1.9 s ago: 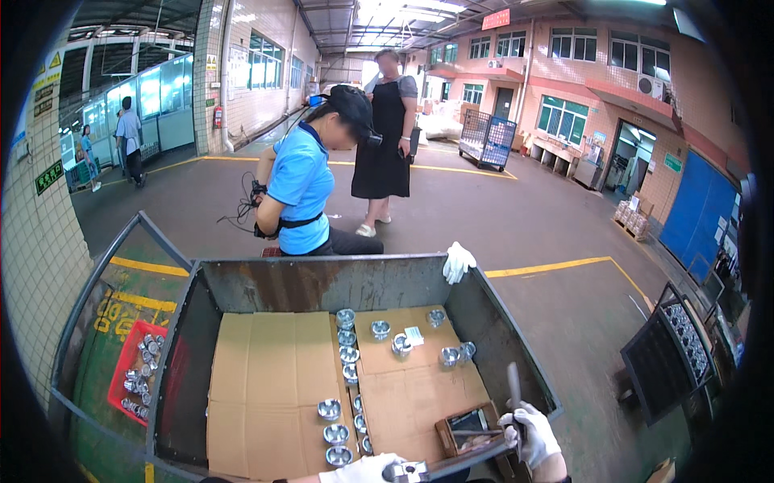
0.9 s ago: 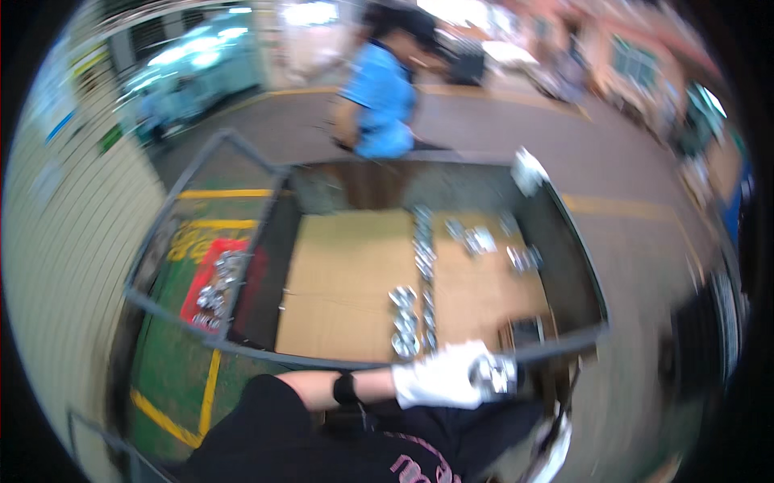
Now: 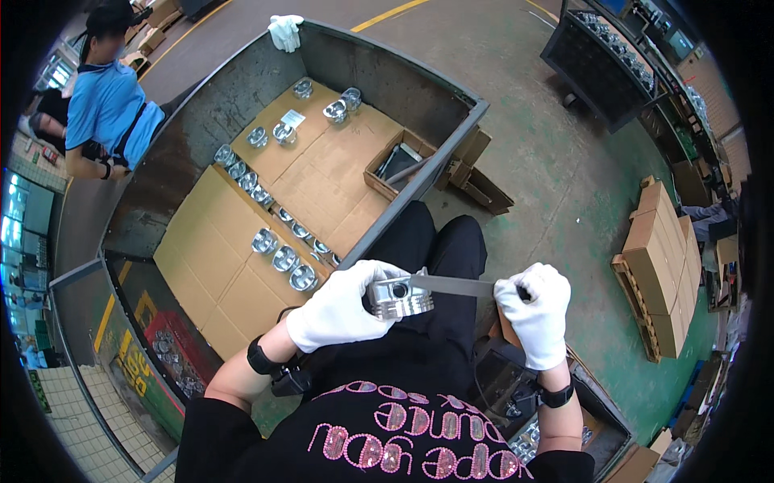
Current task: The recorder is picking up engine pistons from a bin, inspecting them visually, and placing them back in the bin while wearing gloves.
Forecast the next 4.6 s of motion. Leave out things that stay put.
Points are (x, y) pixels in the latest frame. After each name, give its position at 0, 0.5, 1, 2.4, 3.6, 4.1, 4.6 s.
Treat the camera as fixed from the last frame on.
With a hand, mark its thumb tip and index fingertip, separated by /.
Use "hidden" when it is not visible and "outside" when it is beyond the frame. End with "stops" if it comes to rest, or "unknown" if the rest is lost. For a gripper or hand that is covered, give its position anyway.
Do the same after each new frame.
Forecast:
silver engine piston: (400, 297) (414, 310) (415, 318) (403, 305) (395, 300) stops
flat metal file: (460, 287) (437, 292) (451, 301) (457, 290) (450, 286) (440, 278) (448, 276)
left hand: (394, 315)/(403, 275) (404, 327)/(415, 288) (401, 337)/(418, 296) (397, 330)/(399, 290) (391, 325)/(393, 284) (387, 327)/(387, 281) (379, 327)/(386, 281)
right hand: (502, 283)/(518, 291) (482, 289)/(503, 295) (493, 292)/(517, 294) (499, 280)/(513, 288) (491, 274)/(508, 283) (486, 270)/(502, 279) (478, 266)/(495, 272)

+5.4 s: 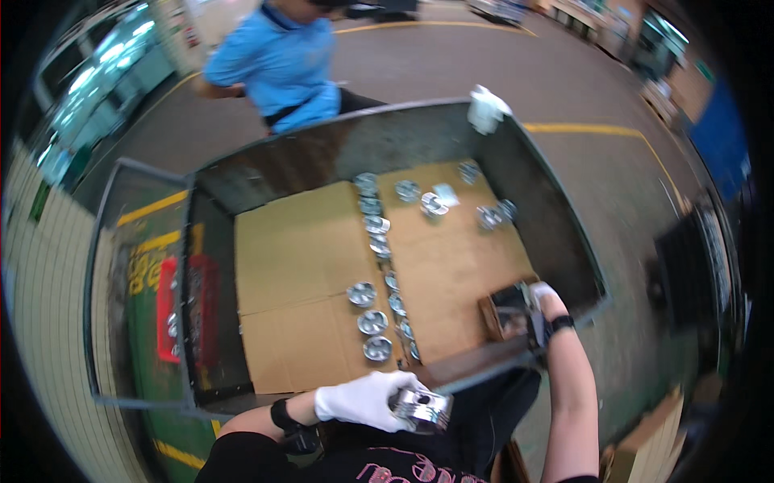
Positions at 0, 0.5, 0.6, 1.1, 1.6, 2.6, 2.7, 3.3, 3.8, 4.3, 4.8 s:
silver engine piston: (422, 409) (443, 407) (439, 408) (463, 421) (386, 321) (438, 301) stops
left hand: (405, 426)/(420, 393) (429, 426)/(446, 394) (428, 427)/(441, 395) (446, 440)/(451, 406) (389, 327)/(378, 308) (371, 306)/(365, 301) (383, 300)/(377, 298) (668, 338)/(656, 334) (666, 271)/(653, 271) (629, 107)/(613, 101) (541, 47)/(528, 53)
right hand: (531, 303)/(531, 297) (525, 304)/(522, 292) (498, 318)/(495, 311) (491, 328)/(491, 316) (512, 404)/(510, 390) (615, 422)/(613, 417) (630, 429)/(627, 424) (695, 352)/(692, 346) (693, 223)/(689, 217) (641, 103)/(635, 103) (541, 40)/(538, 44)

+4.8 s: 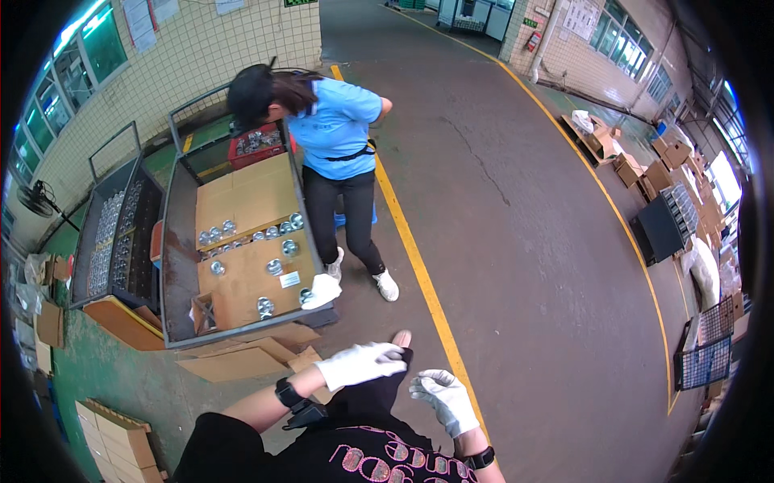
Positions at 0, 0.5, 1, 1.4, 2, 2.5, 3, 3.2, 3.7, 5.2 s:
left hand: (396, 370)/(398, 353) (464, 220)/(456, 216) (454, 167)/(443, 171) (439, 127)/(429, 135) (380, 124)/(375, 132) (354, 151)/(350, 158) (339, 156)/(339, 161) (346, 156)/(343, 160) (347, 156)/(342, 159) (350, 159)/(351, 160)
right hand: (426, 379)/(422, 374) (526, 218)/(522, 216) (488, 130)/(483, 131) (457, 98)/(452, 99) (382, 105)/(378, 109) (356, 149)/(349, 156) (344, 155)/(338, 161) (341, 165)/(342, 168) (342, 158)/(346, 159) (355, 161)/(356, 160)

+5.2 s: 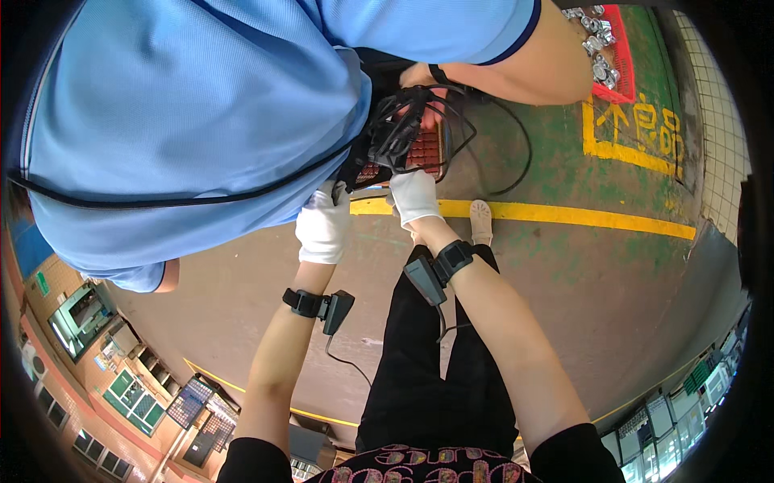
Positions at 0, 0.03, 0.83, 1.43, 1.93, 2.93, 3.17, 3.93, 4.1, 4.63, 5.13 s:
black electronic box with cables: (392, 140) (390, 140) (377, 129) (408, 115) (411, 120) (395, 131) (393, 124) (388, 110) (376, 128) (362, 159) (358, 167)
left hand: (337, 186)/(331, 188) (336, 187)/(330, 190) (357, 173)/(351, 181) (396, 175)/(386, 144) (386, 191)/(382, 167) (371, 183)/(376, 160) (364, 178)/(365, 169) (395, 175)/(379, 151) (398, 195)/(389, 169) (379, 211)/(372, 197) (348, 199)/(351, 183)
right hand: (392, 191)/(397, 192) (391, 191)/(397, 192) (385, 141)/(398, 100) (404, 125)/(439, 90) (401, 127)/(434, 114) (382, 153)/(409, 144) (380, 141)/(401, 134) (377, 133)/(411, 129) (378, 147)/(411, 136) (383, 174)/(386, 130) (374, 167)/(378, 130)

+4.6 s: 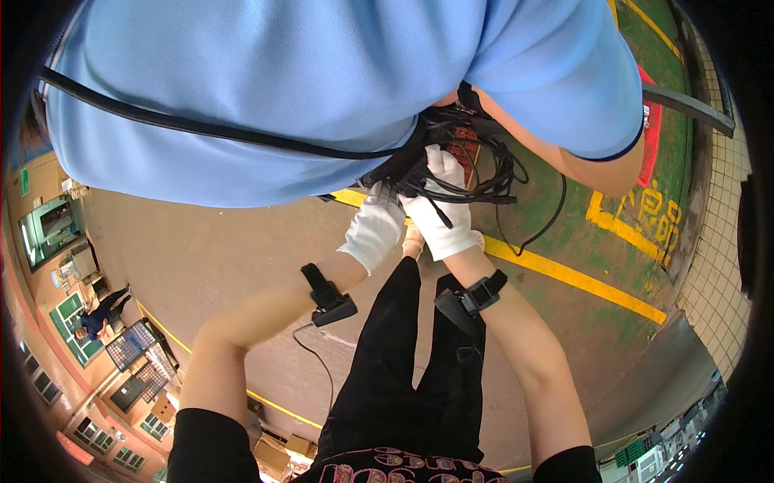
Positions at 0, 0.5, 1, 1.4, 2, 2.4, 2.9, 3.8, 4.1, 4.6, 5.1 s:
black electronic box with cables: (409, 167) (402, 171) (417, 165) (428, 147) (423, 146) (449, 200) (501, 173) (481, 151) (465, 161) (483, 155) (462, 177)
left hand: (388, 218)/(385, 202) (364, 197)/(371, 183) (366, 189)/(369, 178) (361, 187)/(367, 170) (415, 196)/(415, 192) (403, 208)/(404, 202) (411, 182)/(405, 176) (426, 158)/(408, 150) (422, 170)/(399, 168) (416, 162)/(402, 151) (390, 206)/(385, 201)
right hand: (409, 184)/(428, 144) (403, 175)/(421, 141) (408, 176)/(431, 145) (431, 158)/(437, 159) (419, 141)/(423, 143) (454, 224)/(455, 170) (516, 188)/(511, 158) (494, 156)/(496, 121) (475, 165)/(475, 129) (490, 161)/(487, 127) (468, 177)/(469, 157)

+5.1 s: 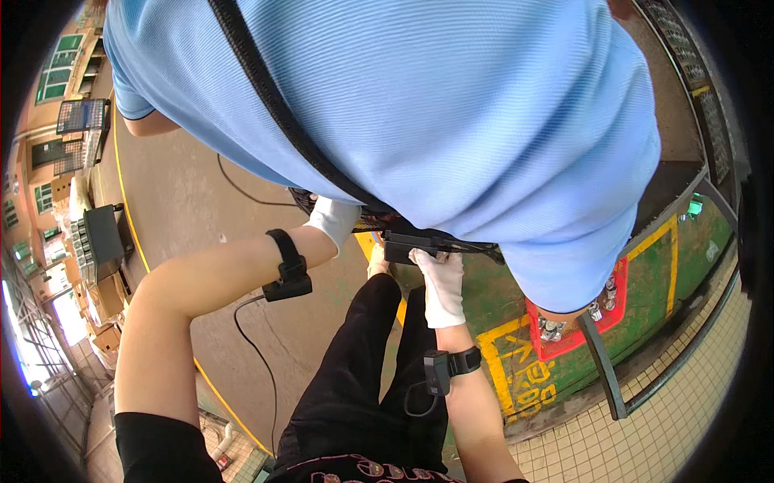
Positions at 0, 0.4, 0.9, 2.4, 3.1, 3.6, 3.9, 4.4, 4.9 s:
black electronic box with cables: (410, 245) (429, 243) (440, 235) (441, 232) (451, 236) (445, 240) (455, 230) (454, 227) (447, 213)
left hand: (351, 208)/(352, 201) (401, 234)/(401, 226) (411, 219)/(416, 203) (379, 214)/(381, 203) (373, 244)/(375, 231) (370, 245)/(377, 239) (393, 217)/(391, 212) (393, 214)/(390, 211) (350, 219)/(348, 213)
right hand: (414, 249)/(429, 238) (428, 250)/(439, 235) (441, 247)/(461, 215) (438, 240)/(467, 207) (464, 240)/(456, 225) (451, 246)/(468, 226) (461, 236)/(474, 218) (458, 226)/(472, 213) (471, 208)/(459, 215)

